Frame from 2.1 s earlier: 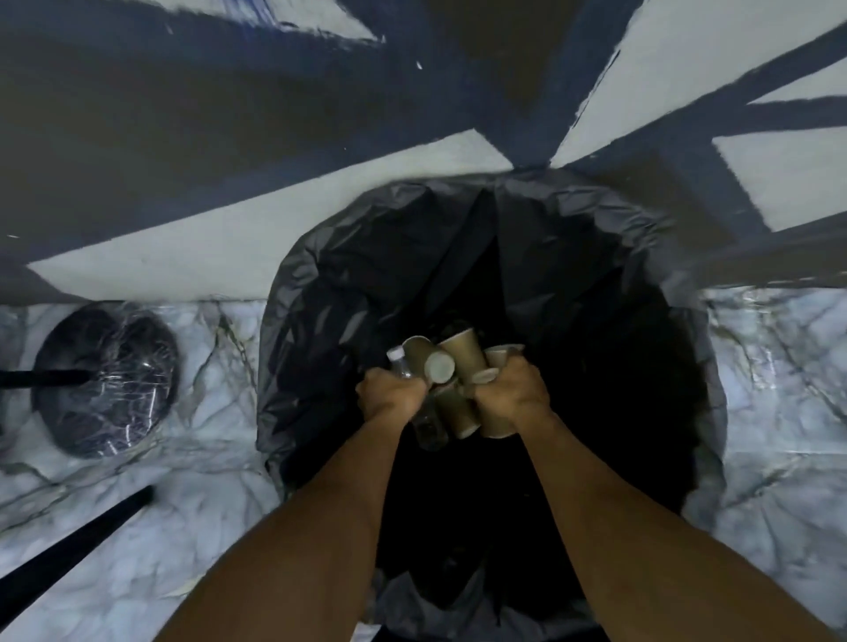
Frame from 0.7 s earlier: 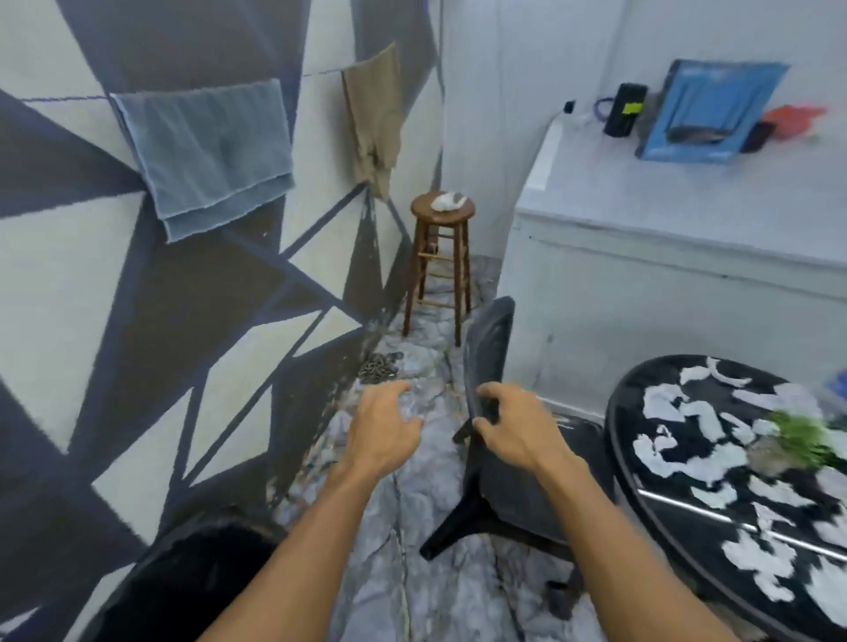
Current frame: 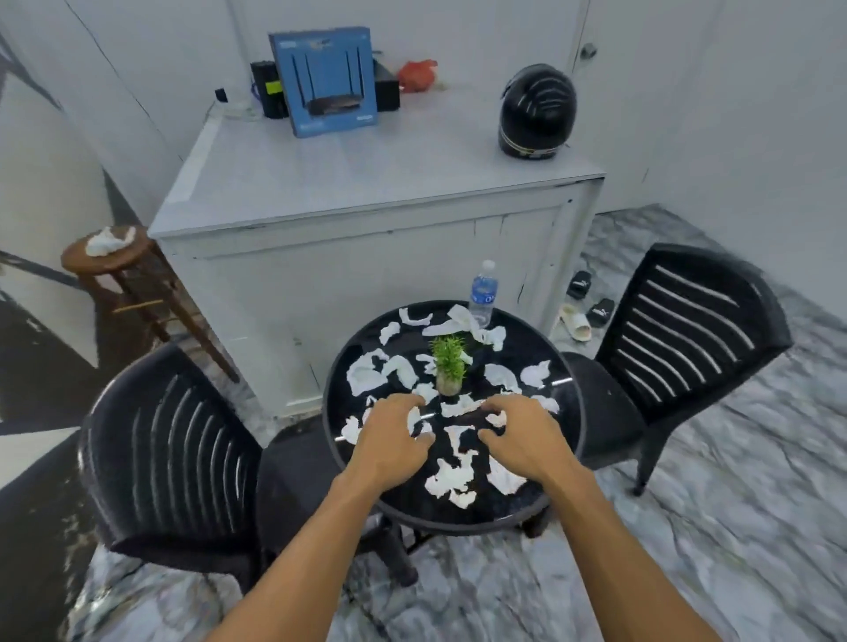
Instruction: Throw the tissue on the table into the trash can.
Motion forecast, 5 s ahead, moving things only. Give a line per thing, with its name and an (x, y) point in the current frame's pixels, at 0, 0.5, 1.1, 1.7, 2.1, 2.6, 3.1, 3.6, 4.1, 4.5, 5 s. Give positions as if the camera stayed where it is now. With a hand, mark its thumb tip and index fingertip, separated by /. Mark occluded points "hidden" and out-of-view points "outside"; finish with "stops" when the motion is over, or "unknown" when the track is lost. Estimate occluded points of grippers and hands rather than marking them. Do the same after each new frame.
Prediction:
water bottle with blue label: (483, 293) (483, 293) (484, 292) (381, 277) (105, 562) outside outside outside outside hidden hidden
left hand: (433, 431)/(423, 396) (488, 338)/(477, 309) (504, 289)/(491, 271) (402, 261)/(370, 245) (124, 532)/(35, 553) outside outside outside outside outside outside
right hand: (483, 428)/(483, 404) (525, 356)/(527, 339) (525, 302)/(523, 293) (441, 281)/(434, 268) (185, 509)/(168, 488) outside outside outside outside outside outside

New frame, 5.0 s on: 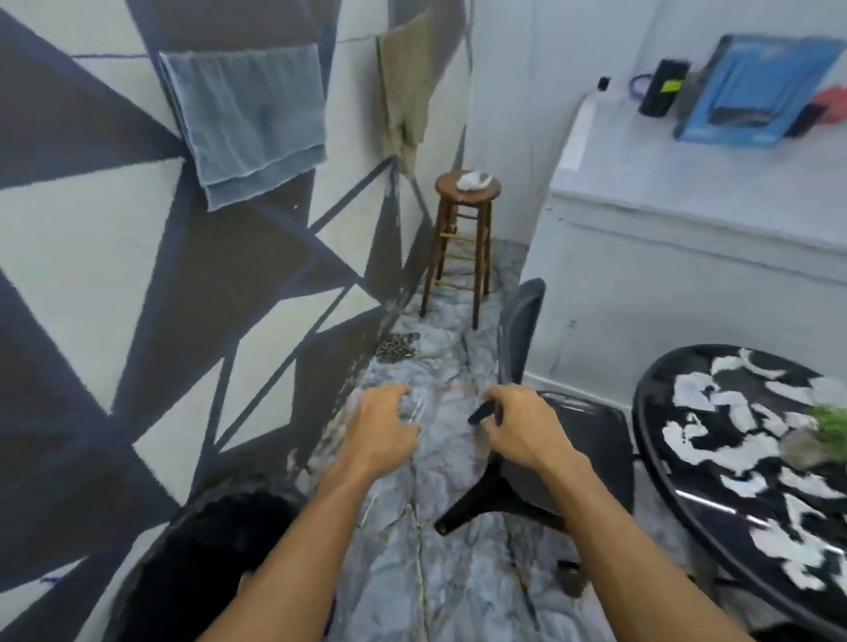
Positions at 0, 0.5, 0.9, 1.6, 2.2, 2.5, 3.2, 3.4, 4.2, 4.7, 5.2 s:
bunch of white tissue scraps: (783, 545) (783, 545) (783, 545) (800, 559) (816, 566) (826, 567) (831, 542) outside (838, 503) outside (825, 526)
bunch of white tissue scraps: hidden outside outside outside outside (840, 603) outside outside outside outside outside
left hand: (416, 420)/(408, 388) (749, 518)/(743, 479) outside (785, 554)/(801, 556) (833, 583)/(830, 585) (837, 568)/outside (845, 540)/outside outside outside outside (839, 531)/(827, 501)
right hand: (489, 419)/(486, 398) (805, 541)/(802, 516) outside (828, 602)/(813, 589) outside outside outside outside outside outside outside

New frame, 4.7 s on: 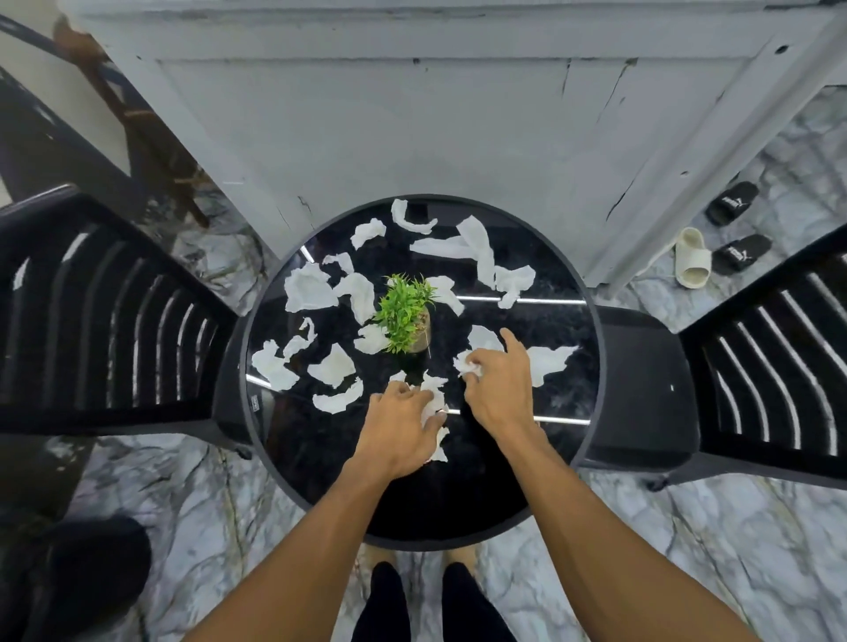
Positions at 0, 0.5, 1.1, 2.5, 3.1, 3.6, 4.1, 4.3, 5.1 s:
bunch of white tissue scraps: (433, 408) (401, 416) (337, 425) (286, 397) (266, 397) (175, 393) outside outside outside
bunch of white tissue scraps: (468, 363) (444, 393) (339, 391) (300, 360) (311, 359) (250, 345) outside outside outside
left hand: (443, 412)/(433, 393) (390, 428)/(395, 391) (333, 441)/(344, 424) (278, 408)/(283, 388) (261, 406)/(272, 404) (176, 400)/(188, 383) outside outside outside
right hand: (474, 377)/(471, 364) (445, 410)/(441, 387) (345, 405)/(337, 385) (314, 371)/(303, 363) (315, 363)/(320, 344) (253, 351)/(257, 331) outside outside outside

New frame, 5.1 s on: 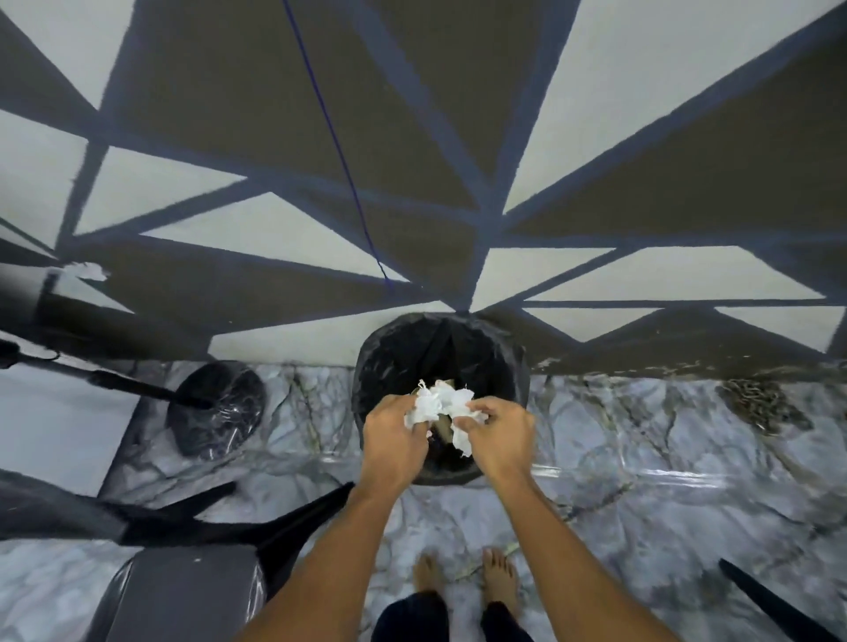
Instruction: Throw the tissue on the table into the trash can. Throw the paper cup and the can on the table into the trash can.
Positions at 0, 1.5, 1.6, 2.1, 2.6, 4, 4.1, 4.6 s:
bunch of white tissue scraps: (427, 404) (411, 395) (411, 395) hidden hidden hidden hidden hidden
bunch of white tissue scraps: (461, 413) (435, 422) (435, 422) hidden hidden hidden hidden hidden
left hand: (419, 417)/(431, 408) (412, 388)/(412, 376) (414, 387)/(415, 376) (486, 407)/(496, 381) outside outside outside outside
right hand: (454, 420)/(463, 409) (446, 400)/(441, 396) (451, 394)/(445, 389) (519, 424)/(526, 407) outside outside outside outside

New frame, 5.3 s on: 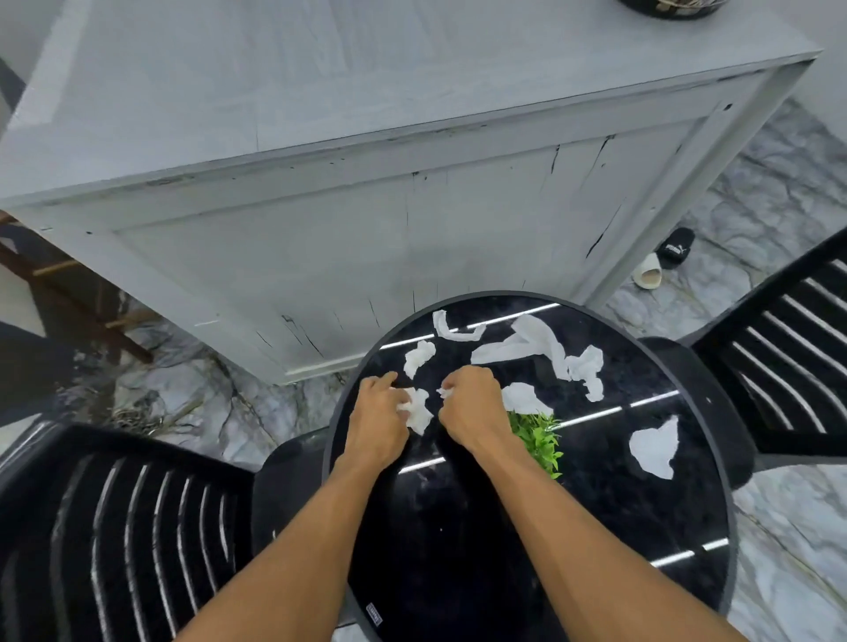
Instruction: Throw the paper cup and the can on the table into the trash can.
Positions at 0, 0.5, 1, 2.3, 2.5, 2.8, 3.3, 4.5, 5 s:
bunch of white tissue pieces: (416, 409) (439, 355) (478, 334) (509, 363) (504, 382) (499, 390) (575, 334) (669, 387) (98, 506)
bunch of white tissue pieces: (445, 393) (519, 319) (553, 334) (550, 388) (540, 392) (566, 362) (624, 360) (696, 436) (223, 476)
left hand: (398, 413)/(407, 406) (416, 375)/(432, 361) (452, 348)/(461, 337) (486, 382)/(485, 365) (492, 403)/(486, 390) (480, 427)/(483, 420) (556, 344)/(555, 330) (652, 405)/(643, 401) (125, 525)/(110, 495)
right hand: (456, 408)/(449, 397) (526, 332)/(519, 318) (564, 362)/(556, 337) (535, 401)/(529, 391) (527, 403)/(522, 397) (568, 373)/(571, 356) (620, 376)/(619, 364) (693, 450)/(691, 456) (257, 483)/(245, 463)

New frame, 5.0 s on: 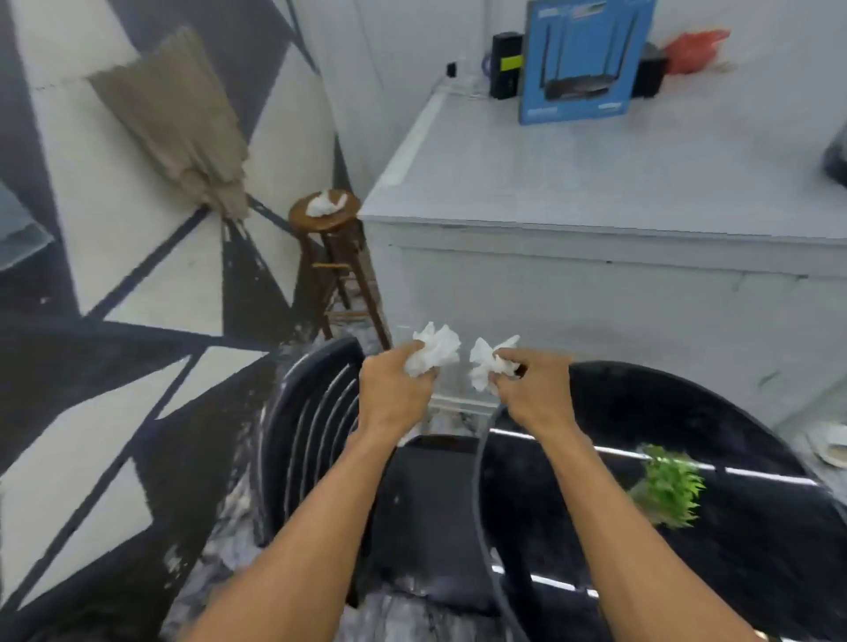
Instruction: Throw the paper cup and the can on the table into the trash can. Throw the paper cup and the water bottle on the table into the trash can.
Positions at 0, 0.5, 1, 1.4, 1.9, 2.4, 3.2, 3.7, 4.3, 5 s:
bunch of white tissue pieces: (434, 349) outside outside outside outside outside hidden hidden hidden hidden
bunch of white tissue pieces: (491, 361) (68, 605) outside outside outside outside hidden hidden hidden hidden
left hand: (436, 367)/(432, 352) outside outside outside outside outside unknown
right hand: (497, 379)/(493, 367) (89, 613)/(78, 587) outside outside outside outside unknown

